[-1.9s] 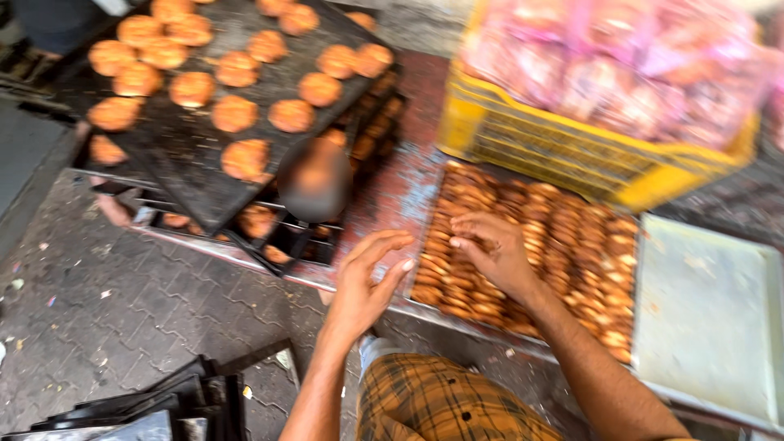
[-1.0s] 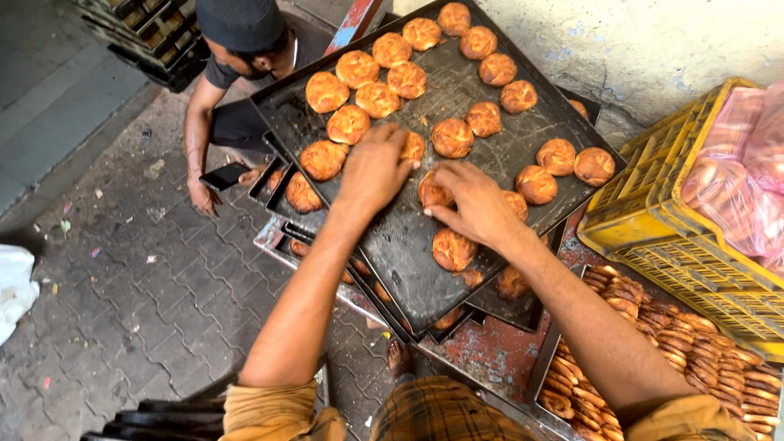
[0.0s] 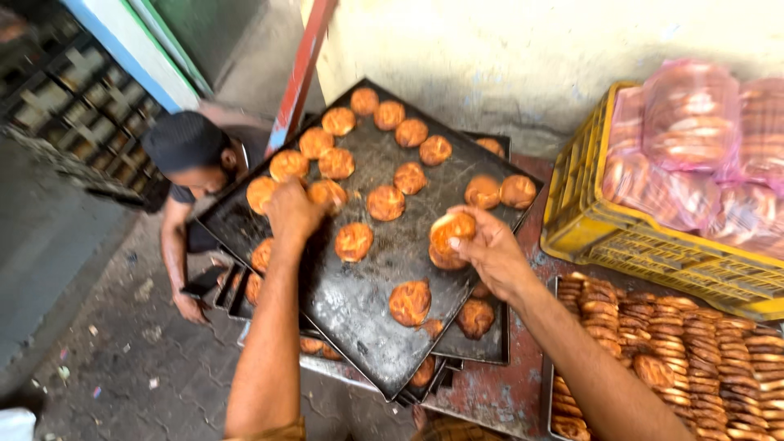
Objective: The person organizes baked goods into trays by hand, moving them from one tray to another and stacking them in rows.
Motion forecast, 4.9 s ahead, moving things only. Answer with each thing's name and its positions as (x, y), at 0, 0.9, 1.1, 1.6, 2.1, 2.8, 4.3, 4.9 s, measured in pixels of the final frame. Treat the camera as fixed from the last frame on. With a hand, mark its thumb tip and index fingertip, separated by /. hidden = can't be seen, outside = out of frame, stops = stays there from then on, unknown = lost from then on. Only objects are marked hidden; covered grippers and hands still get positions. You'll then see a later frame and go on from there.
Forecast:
round golden bun: (452, 232) outside outside outside outside (777, 335) (751, 330) (751, 330)
round golden bun: (326, 196) (418, 205) stops
left hand: (332, 198)/(303, 188) (551, 265)/(533, 220) (771, 396)/(756, 352) outside (746, 363)/(740, 335) (763, 366)/(755, 338) (699, 365)/(687, 345) (575, 406)/(564, 385)
right hand: (451, 239)/(448, 210) (780, 356)/outside outside outside outside outside/(778, 322) outside (680, 298)/(675, 285)

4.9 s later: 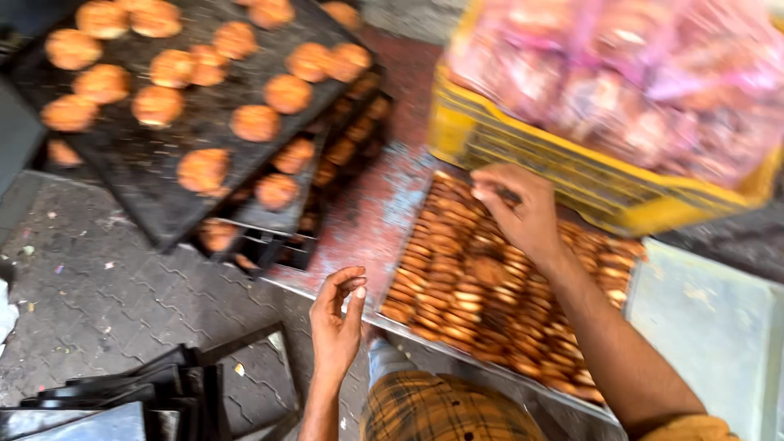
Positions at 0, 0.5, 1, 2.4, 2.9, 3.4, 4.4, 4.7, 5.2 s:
round browned bun: (288, 93) (321, 105) (523, 164) (598, 408) (595, 414) (586, 409) (595, 411) (595, 411) hidden
left hand: (363, 291)/(359, 272) (294, 232)/(296, 212) (466, 330)/(476, 308) (600, 397)/(598, 389) (584, 385)/(592, 385) (585, 418)/(585, 407) (585, 416)/(585, 382) (470, 389)/(468, 366) (342, 323)/(342, 297)
right hand: (478, 191)/(476, 177) (332, 128)/(314, 80) (529, 182)/(536, 142) (596, 419)/(594, 403) (593, 423)/(594, 405) (578, 416)/(582, 399) (610, 433)/(622, 407) (614, 391)/(616, 377) (480, 280)/(486, 252)

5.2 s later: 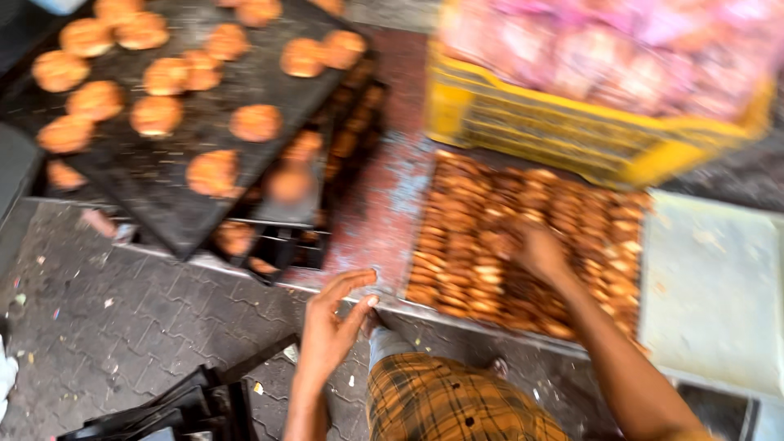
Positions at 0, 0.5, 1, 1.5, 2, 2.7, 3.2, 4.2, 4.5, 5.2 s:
stack of browned buns: (505, 239) (301, 129) (307, 148) (247, 101) (195, 98) (229, 141) (229, 149) (458, 255) (452, 252) (450, 249)
cracked golden bun: (213, 173) (245, 163) (216, 109) (209, 135) (157, 115) (201, 104) hidden hidden hidden hidden
left hand: (375, 296)/(371, 274) (252, 176)/(235, 145) (228, 121)/(208, 87) (218, 151)/(209, 133) (170, 126)/(150, 98) (211, 113)/(203, 80) (202, 95)/(230, 115) (442, 234)/(442, 209) (459, 288)/(445, 213) (448, 293)/(448, 218)
right hand: (497, 252)/(498, 225) (299, 138)/(292, 118) (313, 168)/(297, 133) (259, 114)/(237, 95) (202, 107)/(173, 83) (237, 173)/(215, 113) (217, 182)/(197, 90) (448, 291)/(454, 231) (436, 283)/(458, 225) (441, 300)/(471, 224)

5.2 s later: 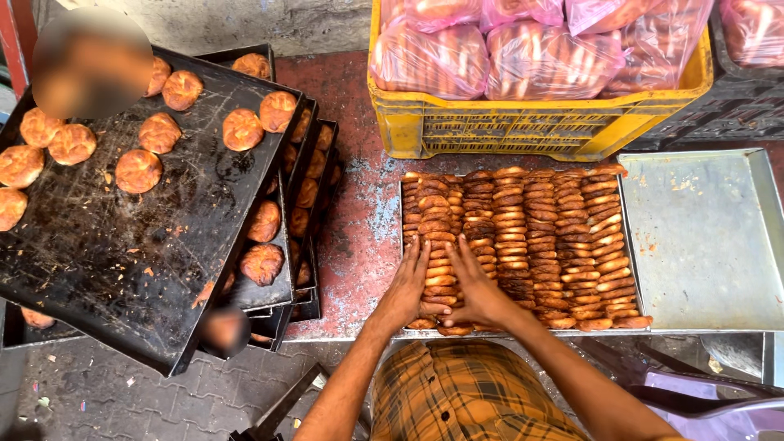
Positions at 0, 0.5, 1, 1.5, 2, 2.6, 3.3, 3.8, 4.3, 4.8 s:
stack of browned buns: (439, 272) (439, 265) (439, 268) (429, 256) stops
round golden bun: (138, 172) (138, 172) (138, 172) (138, 172) (138, 172) (157, 175) (179, 189) (198, 194) (369, 260) (433, 309)
round browned bun: (241, 130) (241, 130) (241, 130) (241, 130) (241, 130) (217, 137) (197, 171) (197, 199) (373, 270) (436, 318)
left hand: (450, 317)/(427, 241) (451, 313)/(425, 241) (451, 318)/(419, 238) (423, 281)/(393, 238) (251, 300)/(252, 270) (169, 188)/(143, 158) (174, 188)/(167, 173) (170, 196)/(183, 184) (335, 276)/(358, 244) (411, 323)/(407, 309)
right hand: (445, 327)/(450, 241) (427, 240)/(456, 198) (456, 296)/(463, 253) (463, 288)/(467, 256) (355, 200)/(349, 184) (227, 150)/(216, 125) (212, 178)/(186, 152) (188, 205)/(198, 158) (383, 285)/(377, 235) (440, 323)/(435, 300)

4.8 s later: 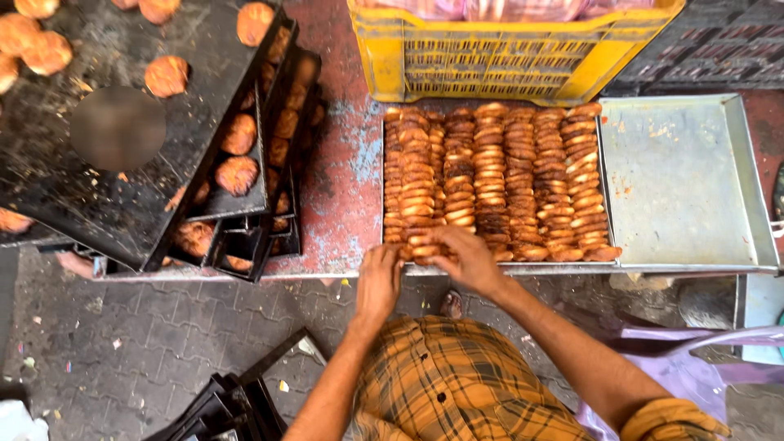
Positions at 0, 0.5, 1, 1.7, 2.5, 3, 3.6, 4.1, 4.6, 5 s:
round golden bun: outside outside outside outside outside outside (32, 127) (17, 85) (14, 83) (22, 109)
stack of golden buns: (167, 76) (167, 76) (167, 76) (167, 76) (167, 76) (167, 76) (159, 81) (96, 84) (62, 55) (83, 71)
left hand: (401, 259)/(397, 247) (401, 260)/(400, 250) (428, 250)/(402, 227) (422, 244)/(401, 220) (421, 236)/(390, 213) (246, 194)/(256, 184) (59, 134)/(5, 118) (28, 73)/outside (46, 87)/(8, 75) (58, 121)/(16, 96)
right hand: (429, 256)/(424, 234) (424, 259)/(421, 237) (423, 267)/(428, 239) (418, 217)/(432, 186) (427, 197)/(438, 170) (244, 116)/(239, 103) (168, 97)/(168, 72) (108, 99)/(91, 65) (75, 75)/(67, 56) (107, 92)/(58, 56)

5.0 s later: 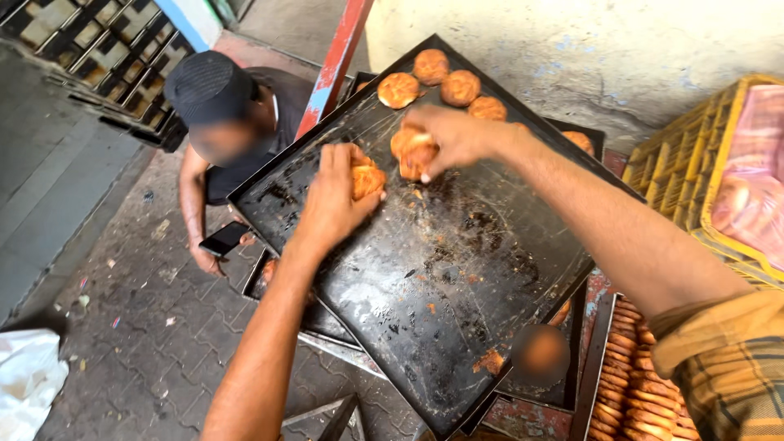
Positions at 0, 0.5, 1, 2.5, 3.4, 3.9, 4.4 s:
round golden bun: (365, 179) (386, 120) (412, 104) (491, 209) (720, 371) (682, 352) (676, 351)
stack of golden buns: (414, 152) (481, 129) (476, 130) (469, 247) (686, 391) (650, 369) (643, 366)
left hand: (381, 198)/(359, 159) (394, 135)/(382, 101) (421, 110)/(404, 84) (465, 172)/(477, 185) (692, 347)/(703, 341) (661, 330)/(674, 320) (688, 332)/(668, 317)
right hand: (425, 181)/(401, 130) (482, 166)/(473, 117) (477, 156)/(471, 117) (461, 284)/(494, 182) (676, 418)/(708, 355) (641, 390)/(668, 341) (620, 382)/(671, 344)

